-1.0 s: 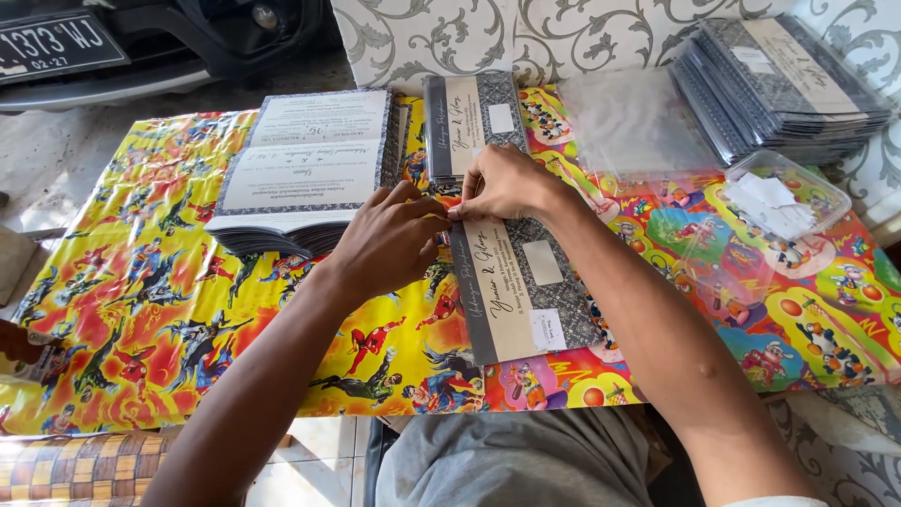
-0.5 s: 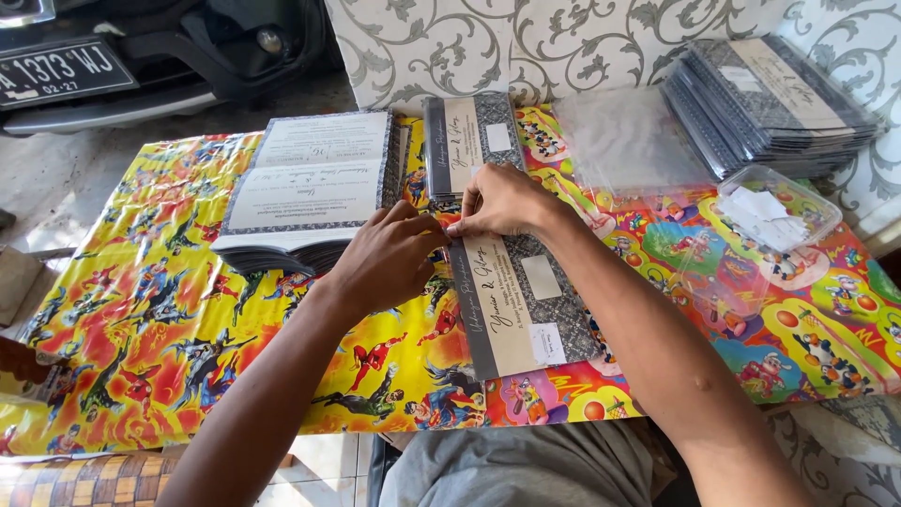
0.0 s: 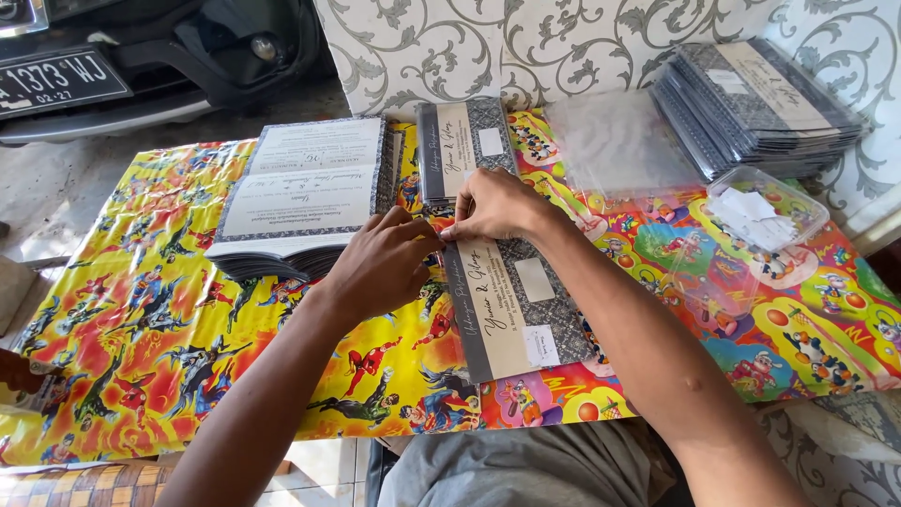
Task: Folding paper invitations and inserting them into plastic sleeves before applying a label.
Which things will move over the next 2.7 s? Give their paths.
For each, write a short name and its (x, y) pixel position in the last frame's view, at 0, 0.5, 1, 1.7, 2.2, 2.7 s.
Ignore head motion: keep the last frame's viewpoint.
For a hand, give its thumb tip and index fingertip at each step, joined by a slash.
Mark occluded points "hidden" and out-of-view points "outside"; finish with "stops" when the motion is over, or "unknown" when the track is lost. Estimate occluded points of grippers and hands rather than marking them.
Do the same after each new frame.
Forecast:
right hand: (452, 232)/(459, 231) (451, 232)/(459, 229) (452, 234)/(460, 231) (452, 236)/(461, 233) (471, 232)/(486, 230) (533, 231)/(558, 229)

